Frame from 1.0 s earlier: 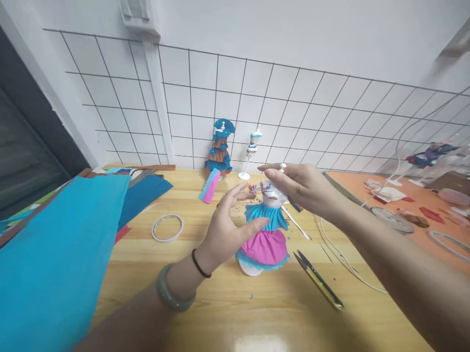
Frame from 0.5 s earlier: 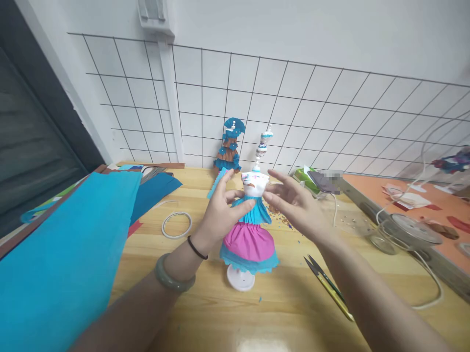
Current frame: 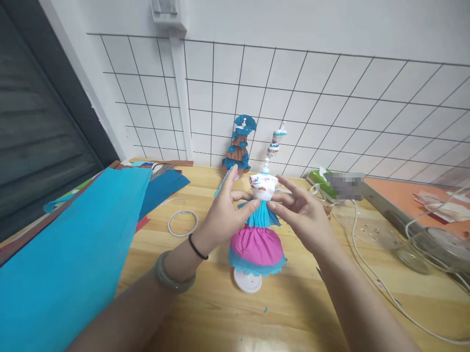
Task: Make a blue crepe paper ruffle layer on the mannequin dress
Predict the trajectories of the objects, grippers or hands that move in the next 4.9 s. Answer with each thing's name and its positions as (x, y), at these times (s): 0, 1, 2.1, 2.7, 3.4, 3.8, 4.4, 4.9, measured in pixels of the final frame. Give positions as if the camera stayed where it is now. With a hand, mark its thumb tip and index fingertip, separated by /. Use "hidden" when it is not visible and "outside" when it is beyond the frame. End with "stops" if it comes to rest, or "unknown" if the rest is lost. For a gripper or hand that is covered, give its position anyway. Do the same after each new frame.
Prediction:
small mannequin in pink and blue crepe paper dress: (257, 233) (261, 235) (256, 241) (251, 238) (250, 235) (252, 240) (246, 237) (257, 242)
left hand: (260, 202)/(235, 167) (260, 199)/(236, 171) (260, 207)/(246, 179) (252, 204)/(242, 180) (251, 202)/(241, 179) (253, 205)/(247, 181) (250, 205)/(247, 184) (272, 216)/(256, 179)
right hand: (270, 201)/(276, 176) (268, 198)/(277, 179) (264, 208)/(265, 186) (254, 221)/(273, 174) (256, 228)/(271, 176) (268, 203)/(269, 178) (254, 230)/(271, 175) (277, 203)/(266, 193)

